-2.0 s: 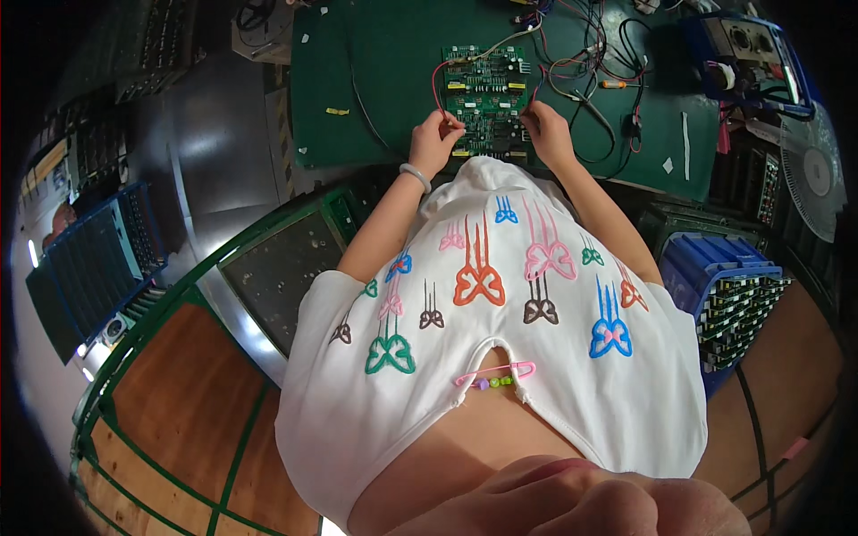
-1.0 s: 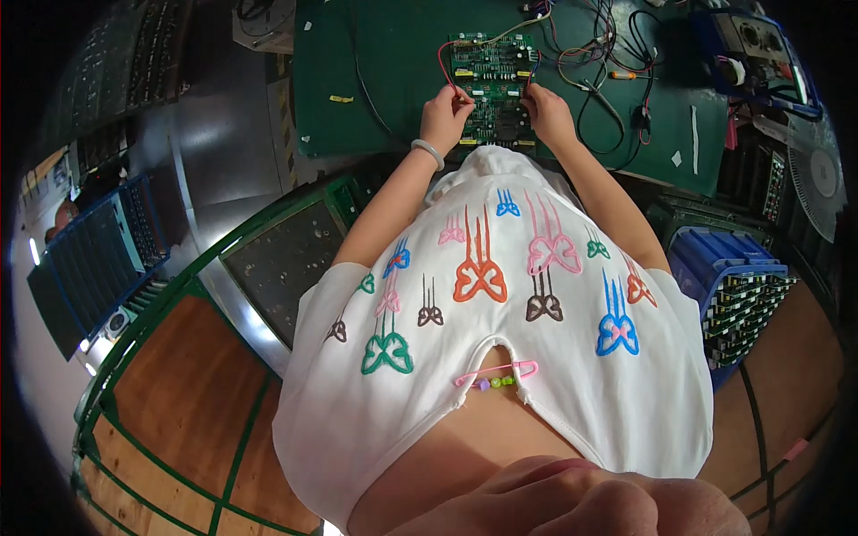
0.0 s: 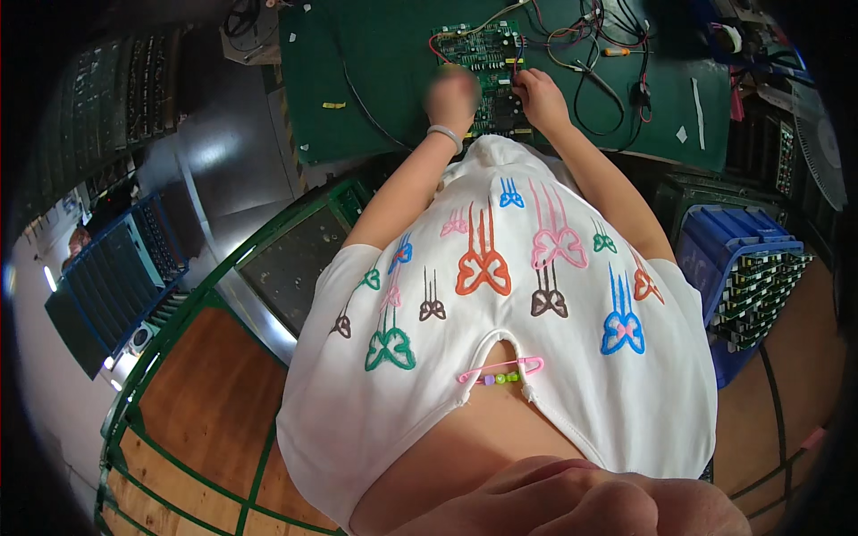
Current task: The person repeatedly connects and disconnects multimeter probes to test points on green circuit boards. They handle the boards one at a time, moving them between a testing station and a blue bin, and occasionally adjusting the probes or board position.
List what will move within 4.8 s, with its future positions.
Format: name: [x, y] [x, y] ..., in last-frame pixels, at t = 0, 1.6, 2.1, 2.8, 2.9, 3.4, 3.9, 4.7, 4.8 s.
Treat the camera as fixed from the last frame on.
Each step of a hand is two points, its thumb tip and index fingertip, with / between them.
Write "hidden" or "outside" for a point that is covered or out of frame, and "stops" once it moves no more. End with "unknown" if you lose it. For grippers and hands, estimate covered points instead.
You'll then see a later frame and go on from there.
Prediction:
gray test probe with yellow-white lead: [602, 83] [602, 83] [602, 83] [602, 83] [602, 83] [602, 83] [596, 89] [664, 144] [646, 143]
left hand: [474, 91]/[470, 87] [450, 91]/[445, 87] [451, 92]/[448, 89] [449, 91]/[448, 87] [447, 92]/[445, 86] [427, 92]/[420, 86] [503, 90]/[504, 83] [477, 93]/[476, 88] [448, 100]/[446, 94]
right hand: [518, 88]/[519, 83] [542, 112]/[542, 104] [544, 111]/[542, 104] [636, 86]/[654, 86] [633, 82]/[652, 82] [627, 79]/[648, 78] [603, 78]/[598, 85] [660, 135]/[674, 130] [637, 133]/[647, 126]

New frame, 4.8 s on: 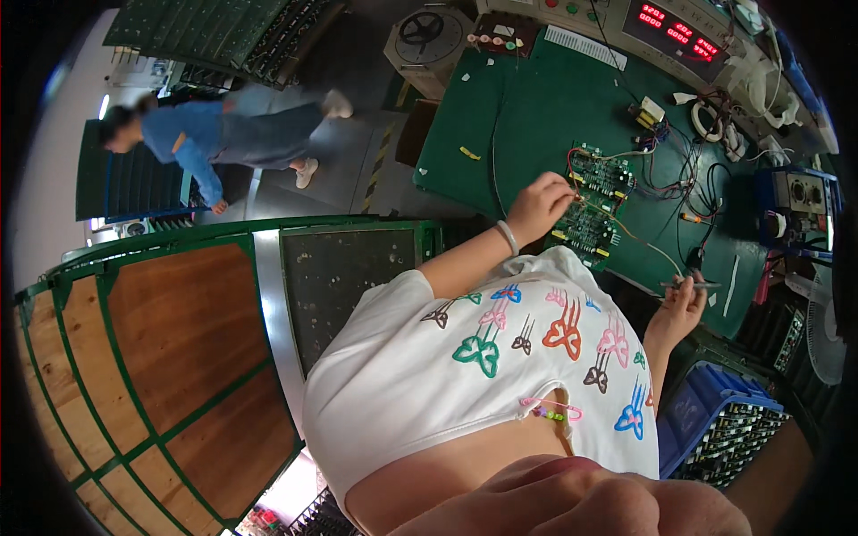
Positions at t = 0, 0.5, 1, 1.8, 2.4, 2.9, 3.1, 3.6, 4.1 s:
gray test probe with yellow-white lead: [694, 285] [608, 267] [585, 274] stops
left hand: [569, 200]/[570, 195] [535, 230]/[536, 225] [542, 236]/[542, 230] [549, 249]/[546, 244] [548, 251]/[545, 246] [548, 245]/[545, 242] [549, 245]/[547, 242] [553, 251]/[554, 247] [553, 252]/[554, 247]
right hand: [688, 279]/[696, 277] [596, 255]/[597, 250] [573, 267]/[573, 255] stops

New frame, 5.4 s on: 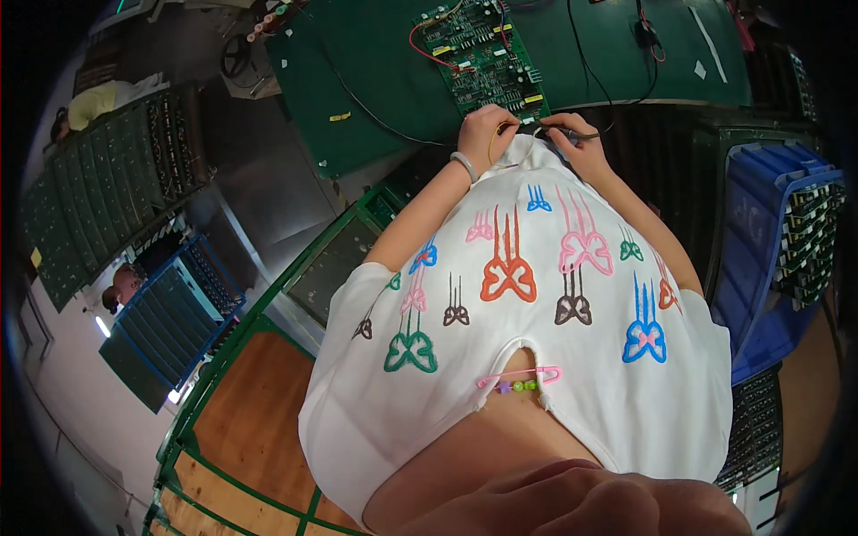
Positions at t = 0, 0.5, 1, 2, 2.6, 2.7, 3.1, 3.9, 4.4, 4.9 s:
gray test probe with yellow-white lead: [566, 133] [563, 133] [564, 133] [570, 128] [567, 128] [570, 128] [571, 126] [581, 126] [571, 133] [541, 146]
left hand: [515, 126]/[515, 121] [517, 126]/[517, 122] [518, 126]/[518, 124] [521, 122]/[522, 119] [525, 126]/[523, 122] [526, 125]/[525, 121] [528, 122]/[527, 118] [505, 127]/[501, 119] [501, 144]/[499, 139] [480, 142]/[474, 139]
right hand: [553, 132]/[546, 121] [552, 134]/[546, 122] [553, 132]/[547, 123] [559, 129]/[552, 121] [558, 129]/[552, 121] [559, 129]/[553, 121] [561, 127]/[555, 120] [561, 128]/[570, 122] [559, 138]/[559, 126] [530, 150]/[524, 136]

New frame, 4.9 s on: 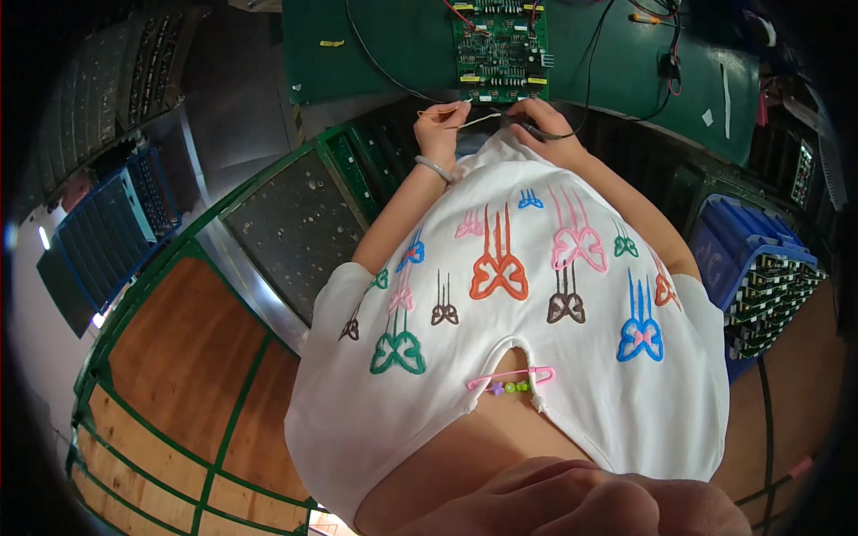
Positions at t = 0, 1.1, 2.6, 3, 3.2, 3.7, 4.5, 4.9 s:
gray test probe with yellow-white lead: [528, 127] [519, 125] [532, 123] [528, 124] [528, 124] [528, 123] [556, 134] [554, 132]
left hand: [466, 107]/[460, 103] [479, 110]/[473, 108] [476, 115]/[479, 112] [483, 111]/[484, 111] [483, 111]/[485, 111] [482, 110]/[487, 112] [506, 112]/[507, 111] [508, 113]/[510, 112]
right hand: [516, 128]/[515, 113] [510, 129]/[510, 115] [523, 128]/[519, 111] [519, 128]/[515, 111] [519, 128]/[515, 111] [518, 128]/[515, 110] [549, 134]/[546, 117] [547, 135]/[545, 117]

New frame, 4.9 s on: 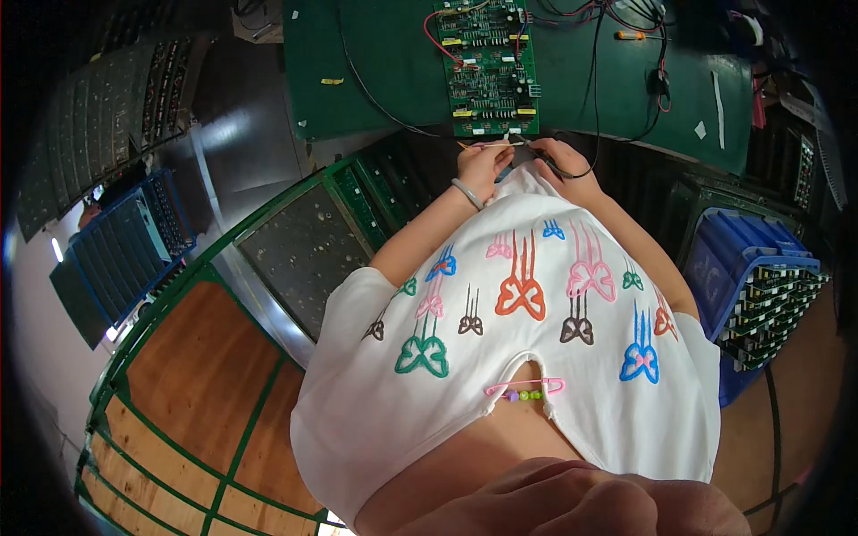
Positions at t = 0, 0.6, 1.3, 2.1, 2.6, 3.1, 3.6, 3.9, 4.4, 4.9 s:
gray test probe with yellow-white lead: [546, 159] [545, 159] [559, 154] [556, 159] [551, 156] [553, 155] [572, 128] [612, 81] [608, 38] [608, 38]
left hand: [503, 143]/[505, 141] [505, 142]/[504, 142] [507, 139]/[507, 139] [510, 139]/[509, 140] [508, 139]/[509, 142] [509, 137]/[510, 140] [527, 138]/[524, 140] [588, 100]/[581, 99] [482, 100]/[489, 97] [470, 71]/[459, 54]
right hand: [539, 163]/[536, 145] [539, 162]/[537, 146] [548, 159]/[548, 141] [545, 162]/[540, 143] [544, 161]/[540, 141] [545, 161]/[542, 141] [568, 125]/[562, 117] [613, 60]/[605, 66] [646, 74]/[665, 71] [653, 75]/[672, 77]

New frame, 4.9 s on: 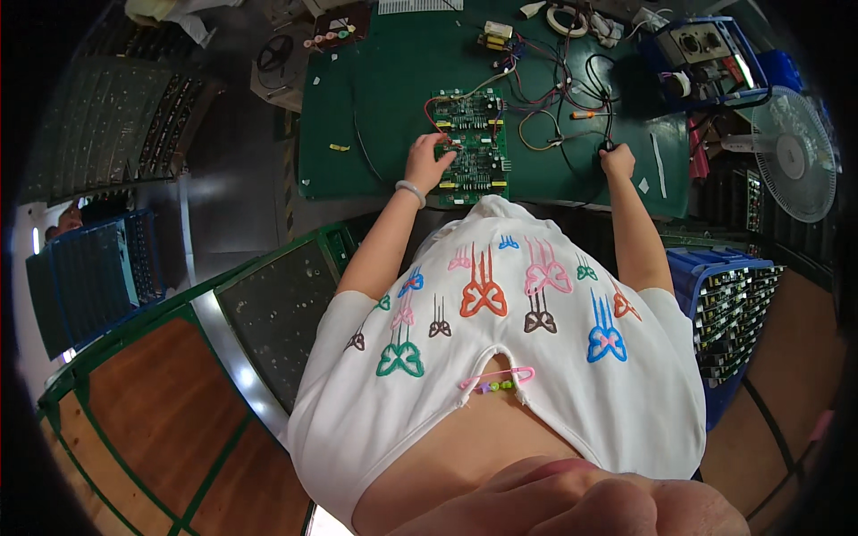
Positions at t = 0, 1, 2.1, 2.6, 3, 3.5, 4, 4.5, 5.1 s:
green circuit board: [471, 141] [471, 141] [448, 111] [774, 358] [723, 396] [714, 366] [725, 373] hidden hidden
red wire lead with white connector: [430, 99] [423, 88] [485, 91] stops
dark purple wire lead with connector: [500, 115] [518, 104] hidden hidden hidden hidden hidden hidden hidden
left hand: [452, 154]/[444, 139] [444, 123]/[440, 123] [375, 149]/[375, 139] [472, 100]/[475, 92] [548, 118]/[553, 112] [548, 127]/[552, 120] [529, 130]/[533, 125] [493, 128]/[491, 118] [439, 173]/[443, 170]
right hand: [601, 150]/[617, 149] [546, 142]/[546, 134] [506, 134]/[483, 128] [744, 403]/[760, 373] [723, 405]/[710, 400] [721, 367]/[703, 368] [736, 381]/[730, 389] [575, 168]/[575, 159] [534, 125]/[529, 123]

